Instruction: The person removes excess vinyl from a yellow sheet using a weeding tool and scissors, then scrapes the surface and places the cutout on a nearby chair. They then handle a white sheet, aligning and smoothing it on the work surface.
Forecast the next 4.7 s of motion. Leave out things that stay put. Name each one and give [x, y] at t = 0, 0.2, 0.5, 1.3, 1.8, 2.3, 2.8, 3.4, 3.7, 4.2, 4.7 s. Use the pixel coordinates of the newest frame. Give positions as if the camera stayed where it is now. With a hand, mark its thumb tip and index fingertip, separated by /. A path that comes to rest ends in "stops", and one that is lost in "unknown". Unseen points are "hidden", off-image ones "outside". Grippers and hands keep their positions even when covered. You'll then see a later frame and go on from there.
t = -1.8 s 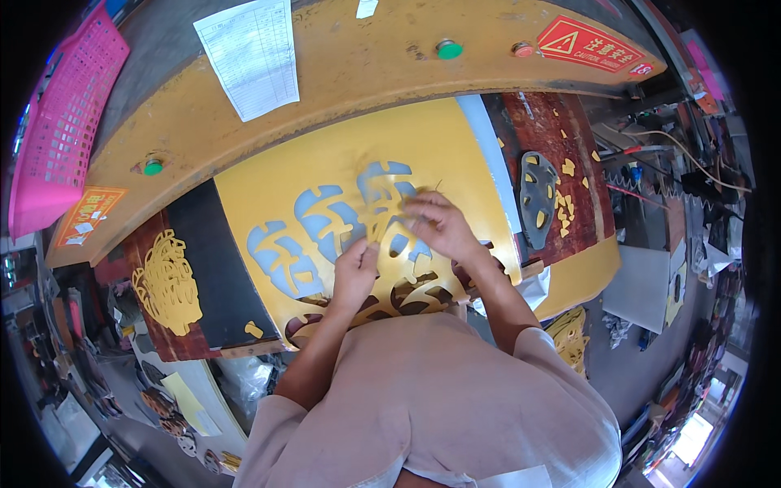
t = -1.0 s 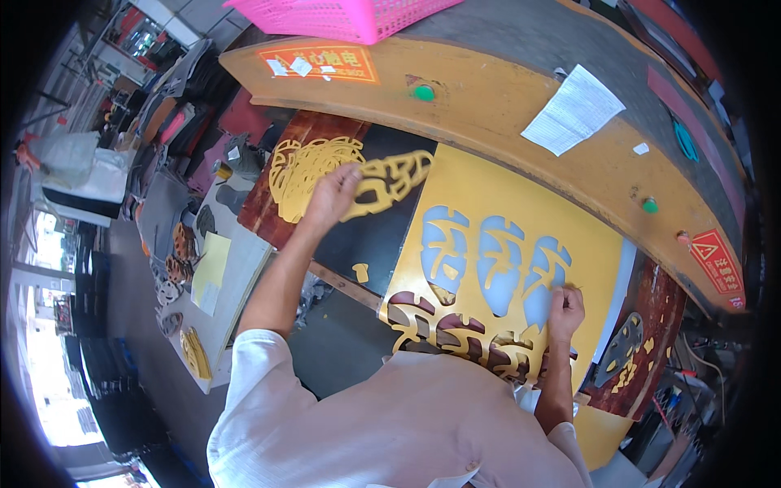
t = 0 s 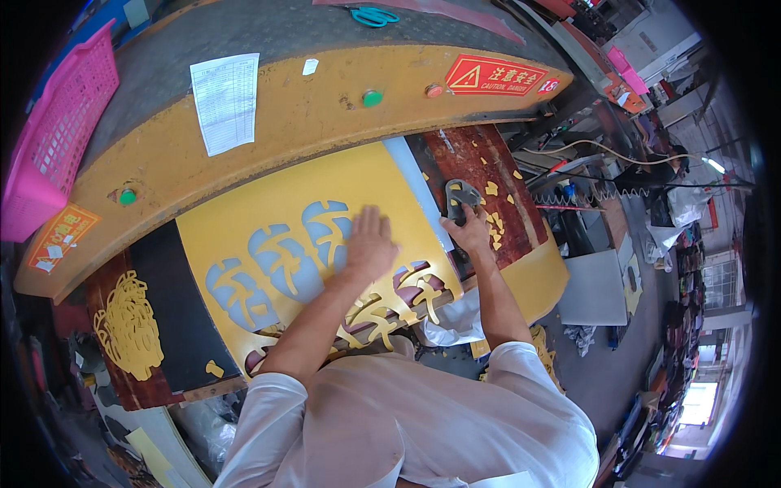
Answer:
yellow vinyl sheet: [315, 238] [315, 238] [315, 238] [315, 238] [313, 258] [315, 290] [312, 270] stops
gray metal cutting die: [463, 207] [463, 207] [463, 209] [379, 193] [395, 217] hidden hidden [379, 191] [377, 214] [433, 226] [478, 232]
red sliding press table: [323, 262] [323, 262] [323, 262] [323, 262] [314, 272] [322, 276] [325, 254] [319, 280] stops
left hand: [396, 242]/[385, 217] [419, 342]/[421, 332] [305, 293]/[308, 288] [274, 336]/[279, 333] [275, 325]/[275, 322] [272, 315]/[269, 312] [265, 304]/[260, 307] [319, 276]/[316, 277] [409, 276]/[404, 275] [400, 253]/[410, 258] [383, 235]/[388, 249]
right hand: [444, 221]/[465, 205] [443, 217]/[467, 202] [449, 222]/[467, 195] [385, 225]/[383, 199] [456, 229]/[454, 229] [417, 242]/[412, 244] [400, 246]/[405, 245] [398, 216]/[408, 190] [378, 248]/[380, 208] [442, 215]/[425, 207] [466, 249]/[480, 229]

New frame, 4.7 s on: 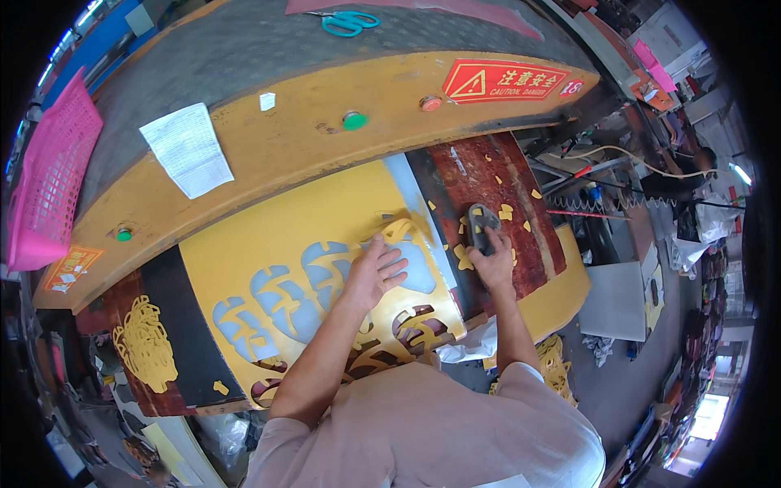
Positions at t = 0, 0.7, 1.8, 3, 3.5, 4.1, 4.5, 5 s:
yellow lattice cutout: [398, 231] [392, 254] [397, 260] [377, 272] [373, 275] [372, 279] [384, 282] [390, 287]
left hand: [375, 232]/[386, 247] [392, 270]/[393, 259] [385, 262]/[388, 255] [364, 267]/[367, 262] [383, 230]/[374, 225] [364, 242]/[363, 247] [374, 242]/[361, 244] [374, 266]/[364, 279]
right hand: [470, 249]/[487, 228] [434, 283]/[411, 265] [423, 234]/[418, 223] [395, 242]/[394, 226] [394, 228]/[393, 226] [387, 213]/[396, 214] [365, 205]/[378, 212] [362, 198]/[368, 200]

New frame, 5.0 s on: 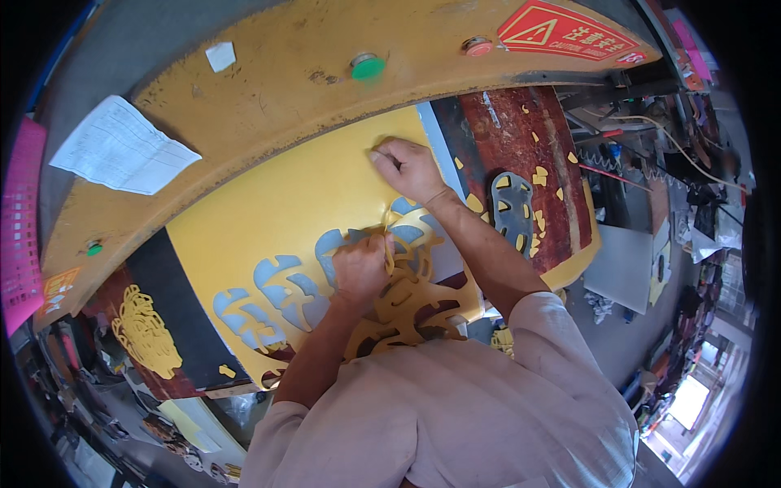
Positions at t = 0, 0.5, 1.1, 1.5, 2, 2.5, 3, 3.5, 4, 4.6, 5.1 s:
yellow lattice cutout: [406, 262] [401, 261] [399, 249] [424, 244] [440, 252] [443, 220] [441, 239] [443, 222] [434, 222] [426, 232] [431, 231]
teal-handled scissors: outside outside outside outside outside outside outside outside outside outside [354, 253]
left hand: [388, 237]/[375, 252] [400, 202]/[395, 211] [375, 240]/[386, 238] [446, 263]/[444, 240] [366, 203]/[357, 180] [364, 207]/[358, 181] [376, 204]/[362, 179] [372, 204]/[361, 178] [320, 168]/[320, 161] outside [378, 290]/[364, 237]
right hand: [374, 156]/[380, 156] [399, 154]/[394, 152] [388, 264]/[397, 233] [402, 224]/[399, 204] [399, 216]/[408, 214] [418, 192]/[431, 197] [402, 219]/[413, 205] [401, 198]/[410, 200] [397, 196]/[407, 196] stops

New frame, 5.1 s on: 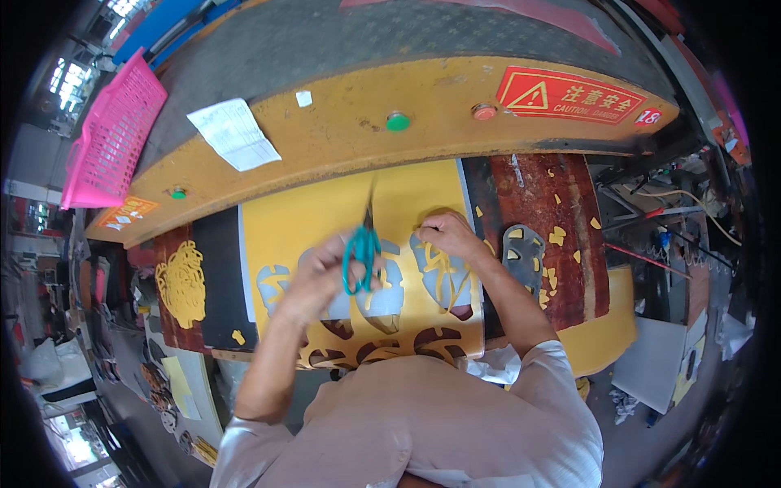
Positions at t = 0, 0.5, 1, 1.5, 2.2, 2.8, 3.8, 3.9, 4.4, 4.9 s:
yellow lattice cutout: [445, 268] [452, 272] [452, 274] [454, 276] [451, 280] [451, 282] stops
teal-handled scissors: [362, 244] [396, 279] [405, 283] [409, 273] [407, 276] [399, 275] [391, 268] [390, 268] [389, 261] [390, 259]
left hand: [366, 266]/[372, 234] [399, 286]/[406, 278] [410, 288]/[417, 282] [418, 282]/[420, 268] [414, 286]/[411, 266] [405, 282]/[405, 264] [392, 276]/[398, 263] [393, 278]/[399, 264] [394, 269]/[397, 254] [395, 268]/[398, 252]
right hand: [418, 232]/[428, 235] [424, 237]/[435, 241] [425, 240]/[433, 242] [426, 244]/[433, 245] [425, 248]/[435, 251] stops

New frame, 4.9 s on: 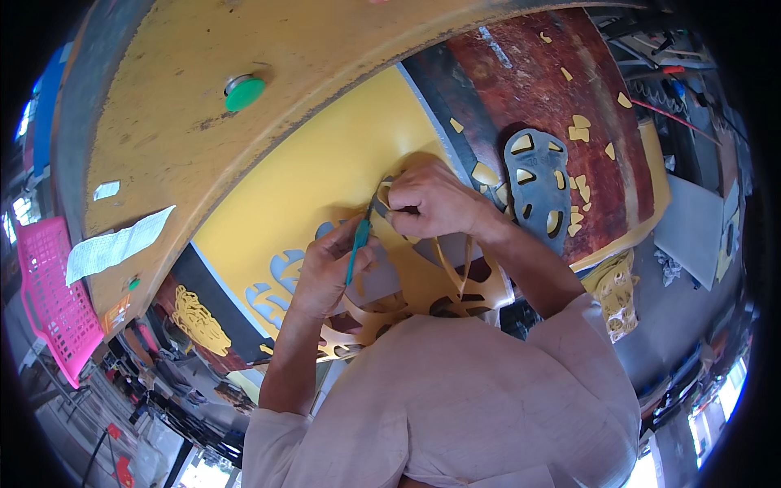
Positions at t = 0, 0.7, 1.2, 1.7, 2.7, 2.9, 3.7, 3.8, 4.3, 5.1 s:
yellow vinyl sheet: [334, 213] [334, 213] [334, 213] [334, 213] [334, 213] [334, 213] [334, 213] [334, 213] [348, 218] [350, 238]
yellow lattice cutout: [444, 250] [445, 250] [435, 245] [408, 220] [598, 425] hidden hidden hidden hidden hidden
teal-handled scissors: [361, 234] [355, 222] [339, 281] [344, 280] [335, 270] [336, 282] [259, 67] outside outside outside
left hand: [369, 251]/[369, 219] [362, 236]/[367, 215] [346, 299]/[339, 267] [347, 304]/[332, 274] [330, 308]/[328, 278] [327, 318]/[324, 290] [345, 375]/[334, 348] [311, 329]/[300, 309] [277, 313]/[279, 313] [279, 327]/[283, 323]
right hand: [398, 214]/[415, 208] [402, 215]/[419, 211] [409, 219]/[410, 197] [414, 223]/[406, 201] [603, 447]/[609, 438] [577, 333]/[581, 327] [156, 226]/[165, 165] [64, 149]/[98, 103] [495, 233]/[509, 200] [515, 257]/[533, 237]

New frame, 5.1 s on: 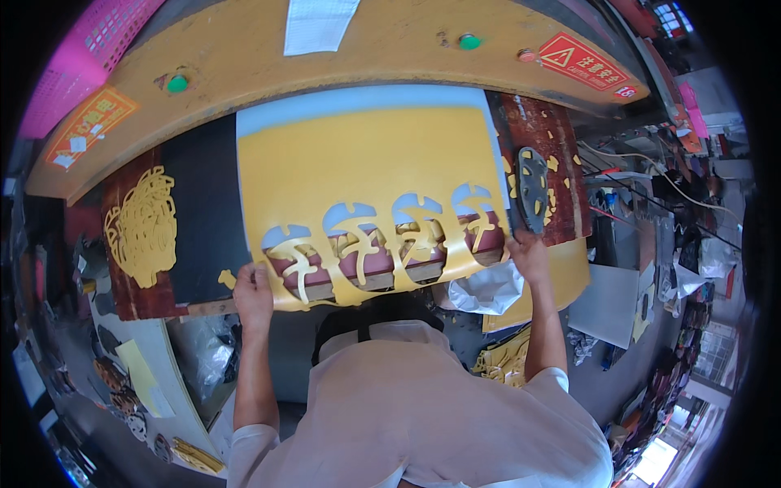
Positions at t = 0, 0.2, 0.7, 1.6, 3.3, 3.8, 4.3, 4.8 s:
yellow vinyl sheet: [372, 201] [371, 195] [380, 196] [333, 200] [338, 141] [319, 161] [302, 187] [302, 187]
gray metal cutting die: [531, 189] [531, 179] [529, 175] [431, 171] [288, 128] [283, 148] [264, 167] [242, 165]
red sliding press table: [364, 195] [364, 195] [364, 195] [364, 195] [310, 155] [283, 168] [255, 183] [255, 183]
left hand: [259, 263]/[260, 265] [258, 231]/[257, 231] [273, 223]/[257, 210] [246, 173]/[248, 172] [227, 198]/[228, 191] [234, 236]/[233, 229] [242, 266]/[240, 259] [236, 254]/[235, 250]
right hand: [508, 238]/[517, 231] [518, 190]/[541, 177] [514, 184]/[538, 166] [424, 177]/[437, 137] [307, 166]/[304, 123] [306, 184]/[303, 137] [282, 181]/[290, 145] [198, 119]/[203, 130]

